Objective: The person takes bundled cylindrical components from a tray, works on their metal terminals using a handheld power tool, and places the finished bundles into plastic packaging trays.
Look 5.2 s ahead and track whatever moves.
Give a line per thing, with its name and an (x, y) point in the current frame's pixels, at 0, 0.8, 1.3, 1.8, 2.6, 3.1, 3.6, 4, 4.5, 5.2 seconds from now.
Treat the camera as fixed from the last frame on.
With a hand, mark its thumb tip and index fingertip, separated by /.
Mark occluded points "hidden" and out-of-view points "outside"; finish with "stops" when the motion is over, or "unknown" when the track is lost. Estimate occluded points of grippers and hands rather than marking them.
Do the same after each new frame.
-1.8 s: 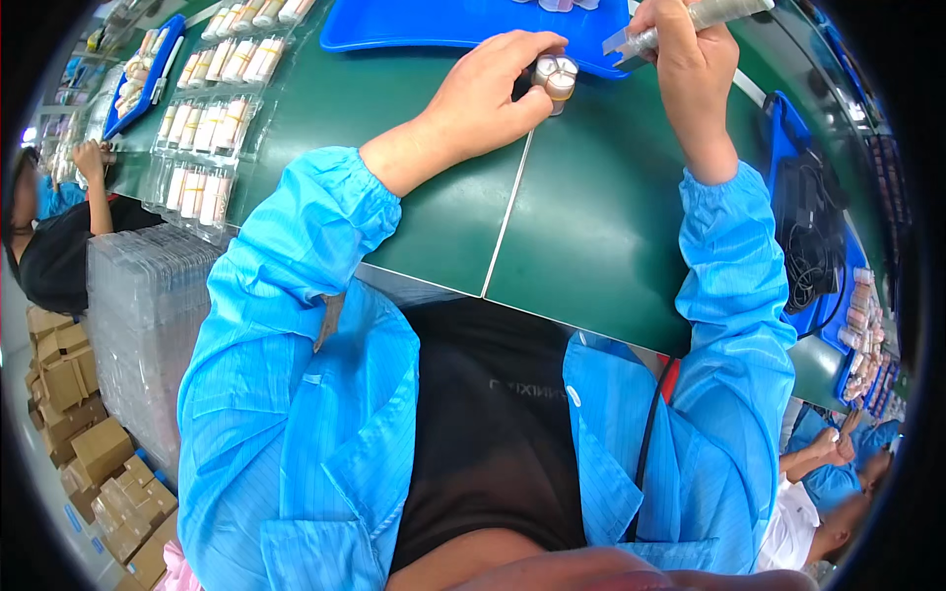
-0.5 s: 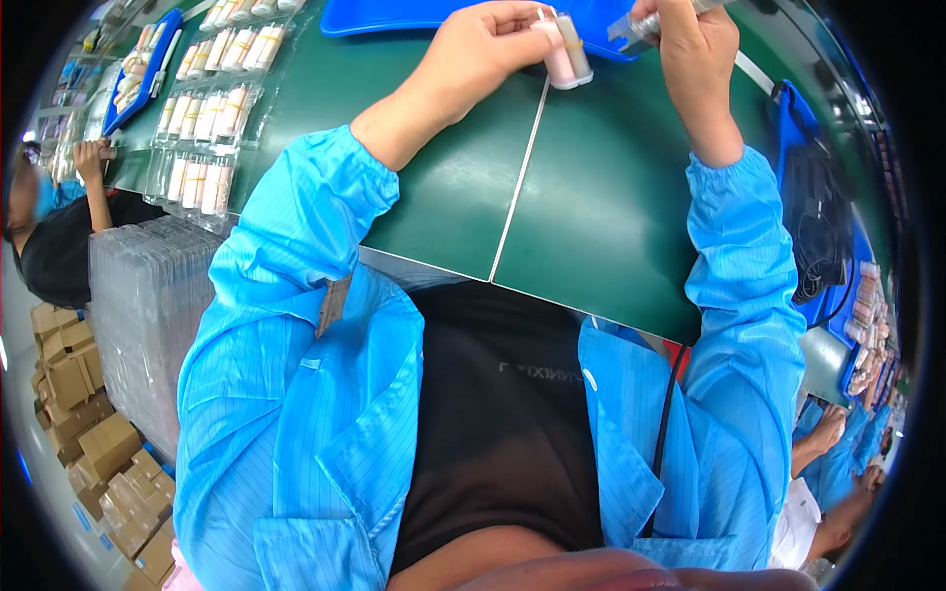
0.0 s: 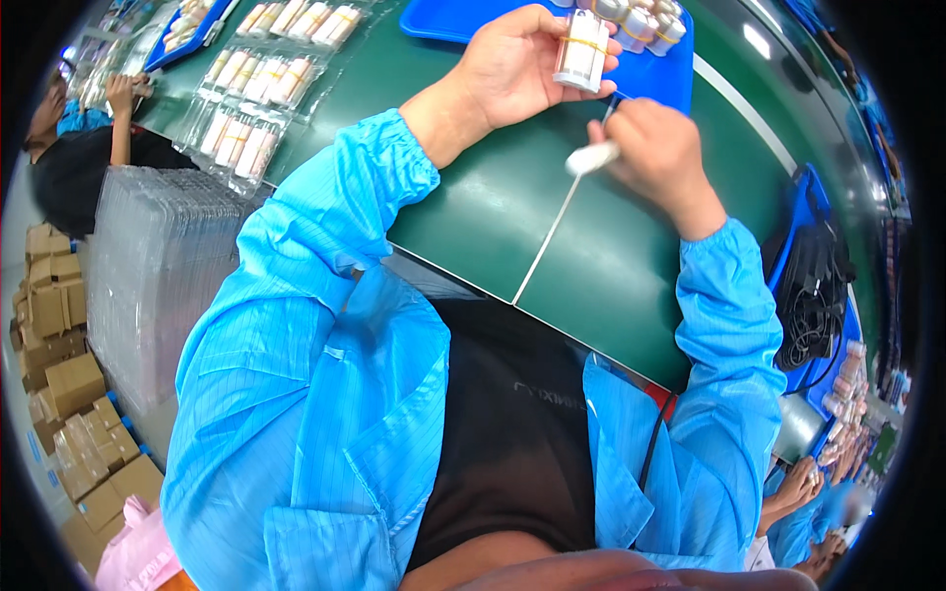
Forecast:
white-handled tool with forked metal tip: (606, 151) (575, 160) (572, 166) (569, 164) (733, 82) (699, 95) (688, 98) (689, 96) (720, 95) (691, 100)
rubber-banded bundle of cylinders: (582, 52) (185, 92) hidden hidden hidden hidden hidden hidden hidden hidden
rubber-banded bundle of cylinders: hidden hidden hidden hidden (583, 89) (596, 117) stops
left hand: (558, 20)/(608, 27) (189, 89)/(176, 83) (217, 55)/(224, 40) outside (596, 109)/(598, 66) (608, 147)/(608, 97) (611, 147)/(607, 98) (609, 142)/(608, 101) (602, 147)/(590, 92) (606, 143)/(606, 99)
right hand: (591, 127)/(621, 132) (560, 144)/(593, 145) (566, 148)/(600, 151) (563, 142)/(595, 148) (703, 51)/(690, 73) (660, 68)/(660, 99) (649, 76)/(639, 96) (644, 74)/(647, 105) (694, 62)/(682, 91) (651, 75)/(647, 105)

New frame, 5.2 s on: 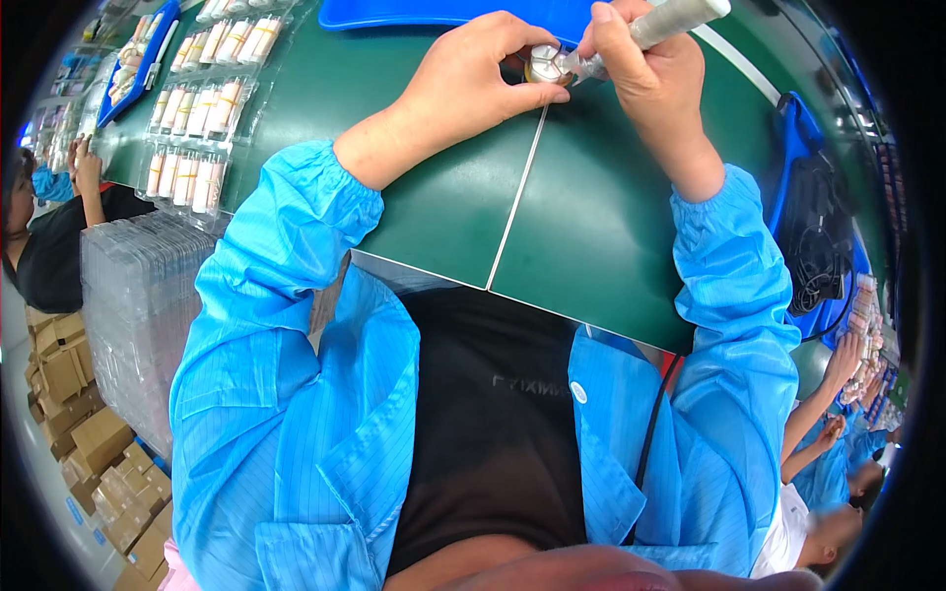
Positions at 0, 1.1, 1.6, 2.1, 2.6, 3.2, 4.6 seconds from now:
white-handled tool with forked metal tip: (647, 33) (679, 22) (669, 27) (641, 31) (664, 22) (532, 156) (530, 144)
rubber-banded bundle of cylinders: (548, 69) (542, 70) (546, 69) (549, 69) (548, 67) (507, 15) (168, 150)
left hand: (562, 97)/(552, 49) (553, 89)/(567, 43) (559, 101)/(557, 44) (559, 96)/(561, 41) (558, 96)/(564, 45) outside (157, 145)/(154, 146)
right hand: (595, 13)/(597, 47) (653, 1)/(643, 30) (626, 2)/(619, 32) (600, 8)/(602, 42) (611, 2)/(611, 34) (519, 122)/(555, 124) (510, 123)/(543, 121)

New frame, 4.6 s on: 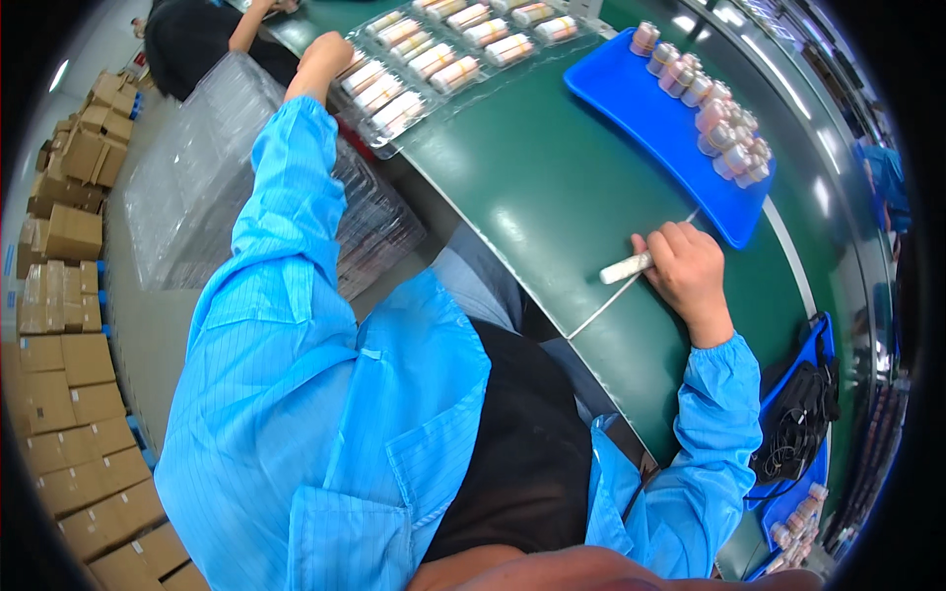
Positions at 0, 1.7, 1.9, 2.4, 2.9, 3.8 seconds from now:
clear plastic packaging tray: (200, 163) (217, 163) (189, 134) (358, 34) (440, 46) (450, 42)
left hand: (344, 44)/(338, 43) (169, 99)/(177, 97) (159, 38)/(155, 34) (545, 6)/outside (410, 94)/(386, 66) (421, 101)/(418, 71)

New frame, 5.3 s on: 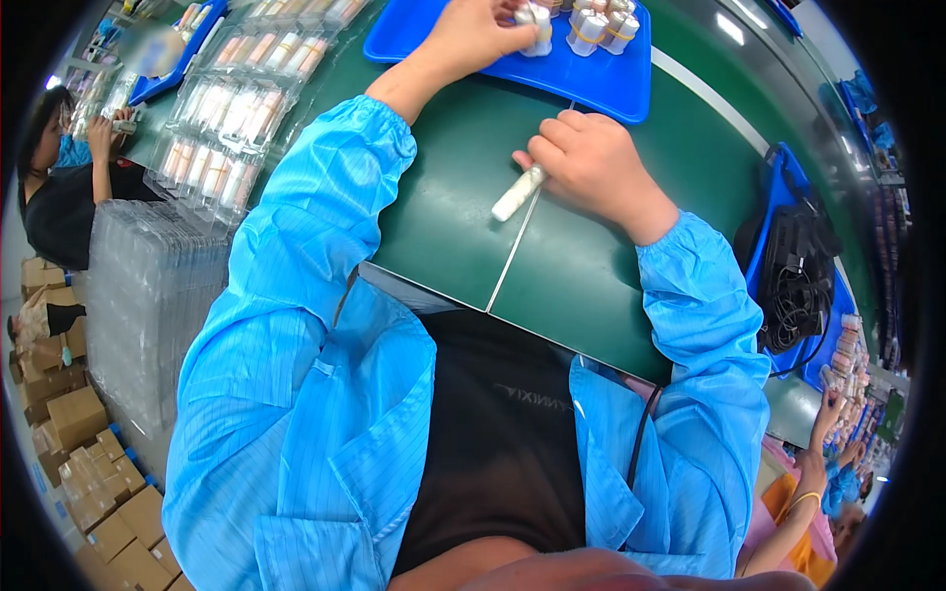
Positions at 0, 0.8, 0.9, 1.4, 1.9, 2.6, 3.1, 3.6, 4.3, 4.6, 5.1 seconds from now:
white-handled tool with forked metal tip: (534, 177) (675, 95) (676, 95) (656, 97) (648, 92) (686, 85) (664, 83) (654, 83) (656, 84) (684, 80) (655, 85)
rubber-banded bundle of cylinders: (534, 30) (572, 123) (575, 122) (571, 121) (569, 121) (566, 125) (565, 117) stops
left hand: (535, 36)/(530, 10) (572, 142)/(584, 103) (574, 142)/(582, 102) (570, 142)/(574, 105) (572, 141)/(576, 104) (560, 136)/(581, 100) (575, 146)/(569, 99) (571, 137)/(579, 99) (571, 135)/(585, 98) (565, 130)/(583, 78) (573, 146)/(573, 102)
right hand: (526, 158)/(551, 157) (655, 76)/(643, 102) (668, 80)/(652, 102) (647, 83)/(636, 112) (613, 74)/(616, 106) (652, 60)/(642, 93) (632, 61)/(623, 88) (621, 66)/(616, 96) (641, 77)/(629, 102) (660, 52)/(647, 83) (624, 67)/(617, 94)

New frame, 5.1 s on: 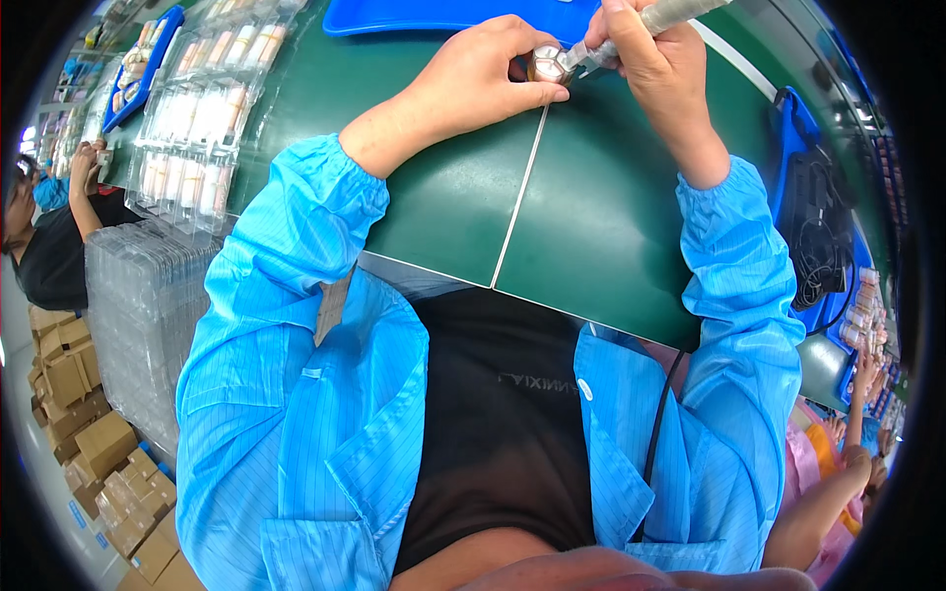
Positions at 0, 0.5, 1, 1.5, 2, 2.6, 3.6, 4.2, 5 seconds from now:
white-handled tool with forked metal tip: (647, 24) (650, 21) (703, 13) (617, 45) (617, 46) (540, 30) (578, 97) (588, 101) (553, 111)
rubber-banded bundle of cylinders: (548, 68) (550, 67) (548, 56) (528, 26) (501, 13) outside (168, 198) (182, 181) (187, 196)
left hand: (563, 99)/(558, 52) (564, 97)/(555, 52) (557, 48)/(562, 44) outside/(556, 13) outside/(539, 1) outside (190, 184)/(158, 185) (187, 179)/(180, 169) outside
right hand: (609, 7)/(605, 37) (608, 7)/(606, 40) outside/(663, 12) (575, 38)/(586, 62) (568, 39)/(586, 57) (523, 53)/(551, 64) (534, 74)/(561, 81) (545, 74)/(572, 81) (525, 87)/(557, 85)

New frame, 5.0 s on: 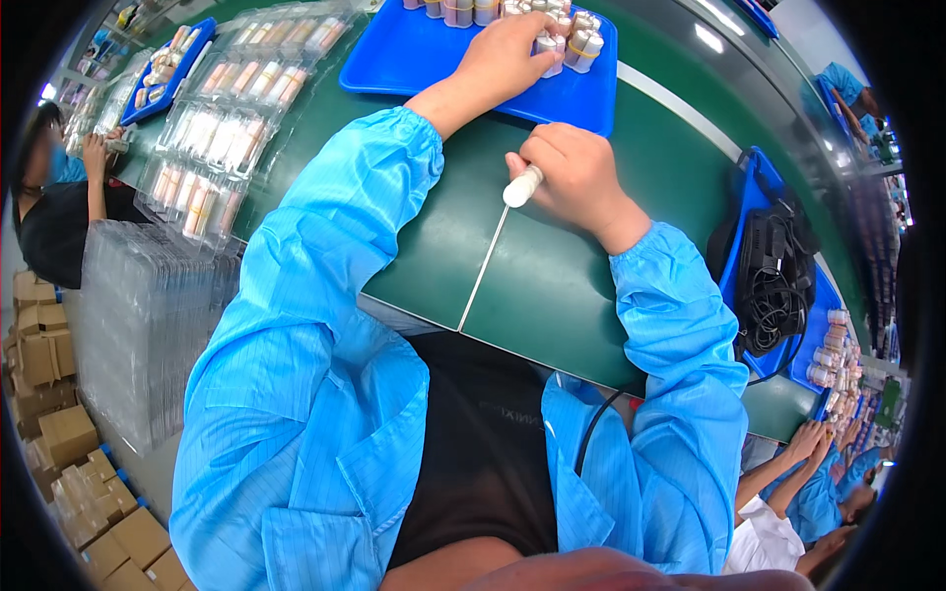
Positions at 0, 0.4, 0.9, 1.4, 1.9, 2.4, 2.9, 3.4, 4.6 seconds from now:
white-handled tool with forked metal tip: (529, 180) (649, 100) (619, 114) (622, 112) (646, 103) (619, 109) (616, 110) (653, 99) (638, 103)
rubber-banded bundle of cylinders: (548, 53) (526, 133) (538, 147) (535, 145) (526, 146) (537, 146) stops
left hand: (559, 57)/(551, 25) (530, 153)/(536, 109) (537, 168)/(545, 124) (536, 165)/(546, 122) (536, 164)/(548, 112) (538, 170)/(544, 128) (536, 167)/(544, 127) (543, 167)/(544, 117) (540, 167)/(543, 124)
right hand: (508, 158)/(535, 157) (610, 80)/(600, 103) (575, 96)/(582, 126) (578, 92)/(582, 124) (606, 79)/(595, 109) (585, 93)/(583, 122) (578, 94)/(580, 127) (624, 75)/(615, 107) (606, 83)/(601, 111)

